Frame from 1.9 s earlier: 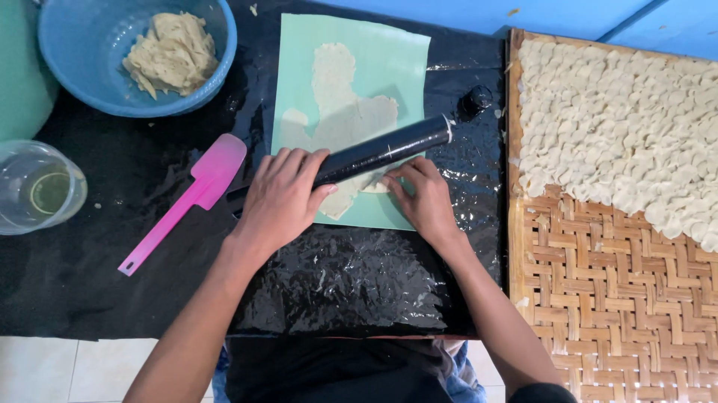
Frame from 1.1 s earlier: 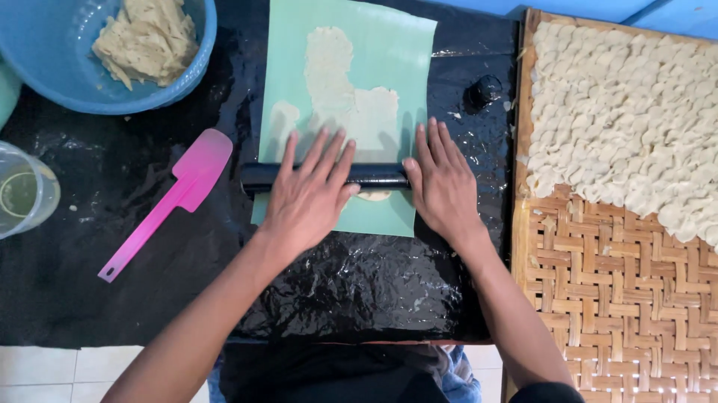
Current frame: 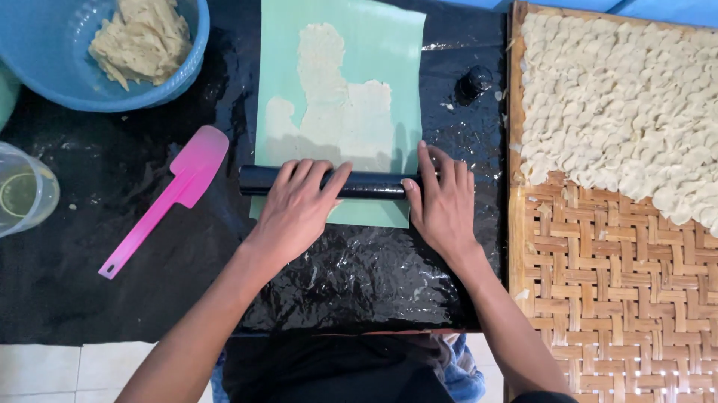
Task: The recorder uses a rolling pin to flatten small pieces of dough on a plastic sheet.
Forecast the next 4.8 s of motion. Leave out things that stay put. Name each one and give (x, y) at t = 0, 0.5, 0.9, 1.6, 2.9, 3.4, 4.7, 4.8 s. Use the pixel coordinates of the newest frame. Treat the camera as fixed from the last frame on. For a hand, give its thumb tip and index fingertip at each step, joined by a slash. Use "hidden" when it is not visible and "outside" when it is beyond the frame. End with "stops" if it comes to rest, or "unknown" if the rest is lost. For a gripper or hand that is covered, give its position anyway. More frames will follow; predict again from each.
black rolling pin: (348, 185) (353, 196) (356, 178) (354, 153) (352, 171) (353, 212) (350, 229) (352, 231)
left hand: (338, 200)/(345, 164) (324, 242)/(345, 207) (349, 186)/(335, 144) (347, 126)/(327, 78) (352, 153)/(329, 106) (314, 235)/(331, 198) (329, 249)/(315, 203) (320, 255)/(317, 216)
right hand: (407, 179)/(426, 141) (410, 227)/(423, 192) (409, 185)/(418, 151) (411, 125)/(430, 92) (409, 137)/(433, 103) (406, 229)/(427, 191) (409, 236)/(432, 196) (409, 247)/(434, 208)

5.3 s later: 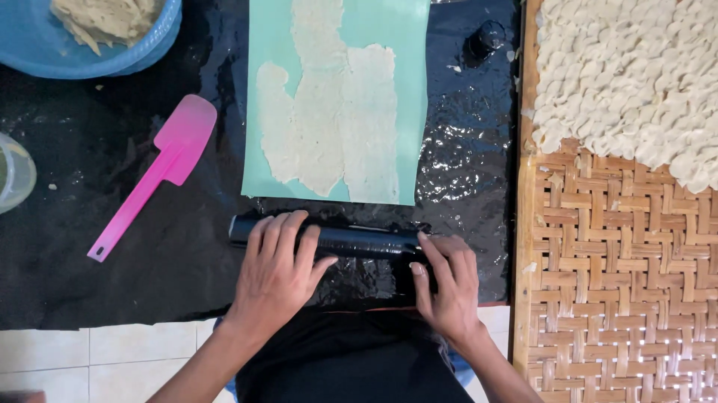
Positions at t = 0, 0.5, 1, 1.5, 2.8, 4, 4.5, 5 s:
black rolling pin: (346, 242) (347, 257) (345, 254) (348, 253) (331, 171) (344, 195) (348, 227) (348, 254)
small dough scrap: hidden (364, 246) (366, 228) (341, 182) hidden hidden hidden hidden
left hand: (332, 260)/(313, 223) (326, 271)/(318, 257) (327, 271)/(318, 255) (330, 269)/(323, 247) (331, 185)/(306, 131) (324, 211)/(303, 158) (313, 263)/(299, 223) (313, 272)/(296, 244)
right hand: (417, 262)/(422, 233) (383, 243)/(379, 220) (379, 228)/(379, 193) (354, 177)/(339, 155) (391, 165)/(411, 117) (403, 201)/(425, 158) (414, 258)/(418, 228) (390, 229)/(389, 208)

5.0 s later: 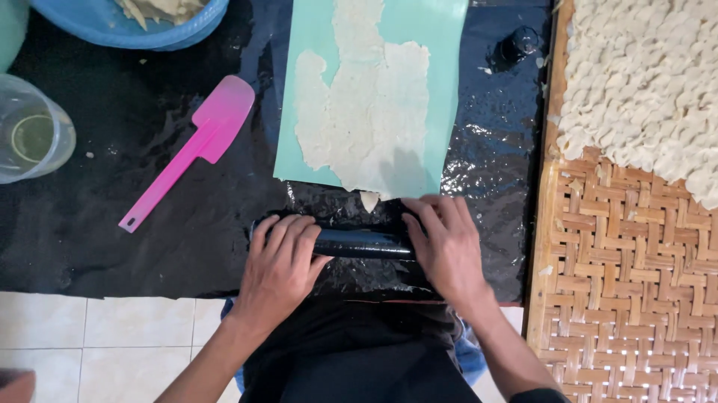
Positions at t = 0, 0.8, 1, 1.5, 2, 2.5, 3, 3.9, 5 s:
pink spatula: (195, 146) (195, 146) (195, 146) (195, 146) (195, 146) (195, 146) (195, 146) (200, 164) (266, 235)
small dough scrap: (369, 201) (367, 204) (364, 204) (325, 172) stops
left hand: (327, 258)/(314, 229) (331, 256)/(316, 224) (332, 257)/(315, 225) (331, 259)/(317, 224) (333, 258)/(319, 225) (334, 258)/(320, 224) (335, 258)/(319, 225) (191, 188)/(176, 179) (272, 254)/(271, 216)
right hand: (407, 220)/(408, 200) (407, 218)/(379, 198) (393, 208)/(366, 194) (339, 177)/(334, 163) (337, 172)/(330, 163) (343, 170)/(336, 160) (335, 173)/(336, 165) (362, 186)/(343, 167) (367, 193)/(343, 172)

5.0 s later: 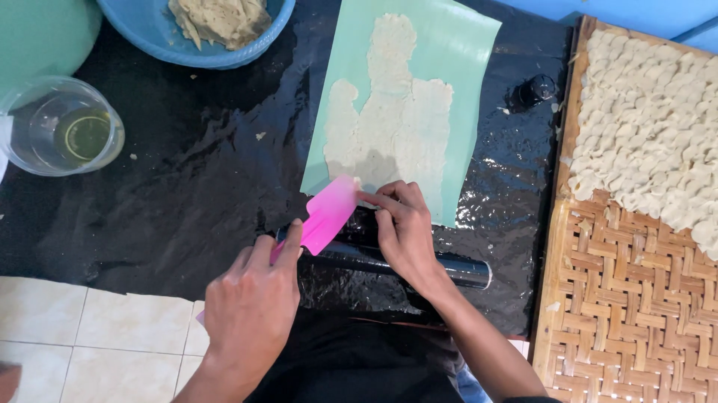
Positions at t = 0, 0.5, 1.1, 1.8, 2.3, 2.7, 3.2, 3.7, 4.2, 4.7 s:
black rolling pin: (384, 259) (384, 259) (380, 258) (272, 227) (353, 205) (361, 189) (363, 207) (370, 215) (368, 197) (369, 234)
pink spatula: (289, 242) (277, 241) (220, 186) stops
left hand: (294, 261)/(297, 224) (281, 251)/(282, 222) (306, 251)/(289, 210) (259, 245)/(264, 203) (341, 222)/(343, 185) (359, 193)/(345, 145) (352, 234)/(339, 183) (332, 229)/(345, 197) (359, 198)/(334, 150) (330, 266)/(342, 229)
right hand: (385, 212)/(365, 191) (384, 223)/(377, 200) (397, 282)/(403, 237) (461, 228)/(459, 218) (436, 202)/(449, 170) (405, 172)/(414, 133) (405, 220)/(425, 177) (426, 219)/(436, 185) (422, 182)/(438, 143) (426, 258)/(444, 223)

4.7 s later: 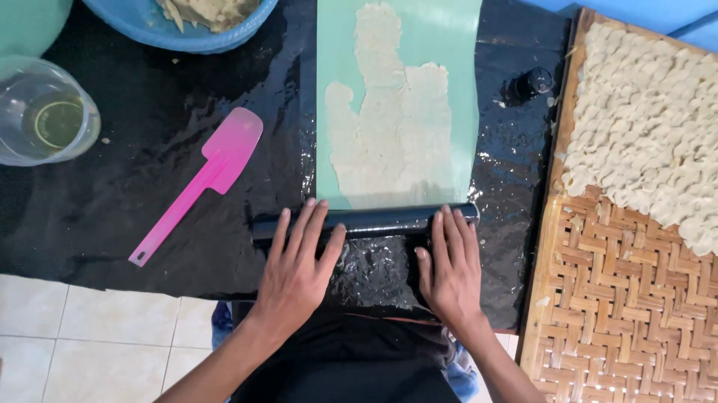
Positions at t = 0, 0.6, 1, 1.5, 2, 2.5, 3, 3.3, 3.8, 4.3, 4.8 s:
black rolling pin: (365, 223) (374, 202) (374, 151) (370, 179) (373, 151) (369, 192) (369, 231) (370, 248) (393, 183) (392, 194) (397, 256)
left hand: (325, 256)/(338, 218) (345, 219)/(347, 183) (357, 113)/(336, 65) (359, 180)/(332, 130) (360, 123)/(339, 71) (342, 223)/(340, 179) (344, 254)/(339, 215) (347, 260)/(350, 228) (377, 196)/(372, 148) (378, 218)/(366, 168) (244, 201)/(204, 166)
right hand: (423, 248)/(442, 212) (427, 206)/(436, 174) (428, 109)/(442, 72) (419, 170)/(442, 129) (425, 120)/(444, 82) (418, 219)/(438, 178) (424, 261)/(440, 228) (440, 249)/(448, 224) (457, 162)/(467, 132) (454, 190)/(476, 151) (444, 262)/(456, 234)

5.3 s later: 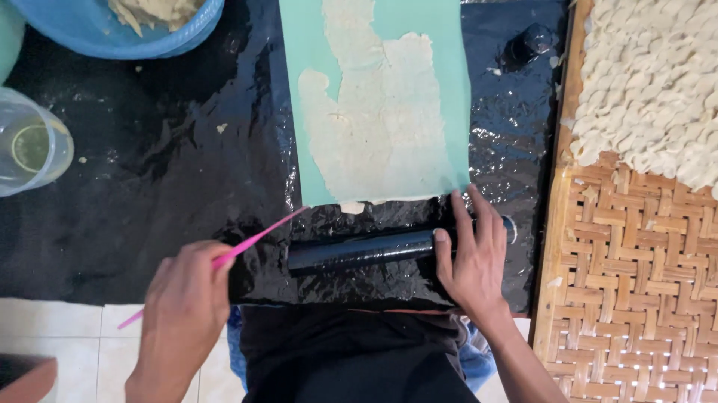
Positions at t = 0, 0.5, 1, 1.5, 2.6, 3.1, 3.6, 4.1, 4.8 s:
pink spatula: (227, 257) (263, 236) (270, 239) (310, 222) (331, 228) (366, 209) (370, 201) (380, 208) (357, 228)
small dough scrap: (352, 207) (354, 208) (356, 214) (358, 216) (357, 221) (412, 206) (414, 206) (414, 209) (397, 230)
left hand: (229, 264)/(220, 253) (262, 255)/(277, 226) (276, 248)/(283, 228) (313, 229)/(319, 213) (326, 232)/(341, 222) (368, 216)/(373, 202) (370, 207)/(373, 195) (381, 216)/(385, 203) (354, 236)/(365, 220)
right hand: (440, 230)/(458, 193) (444, 230)/(466, 192) (443, 229)/(468, 192) (441, 228)/(468, 190) (434, 227)/(462, 190) (437, 226)/(464, 190) (436, 226)/(466, 189) (436, 224)/(466, 188) (417, 251)/(473, 196)

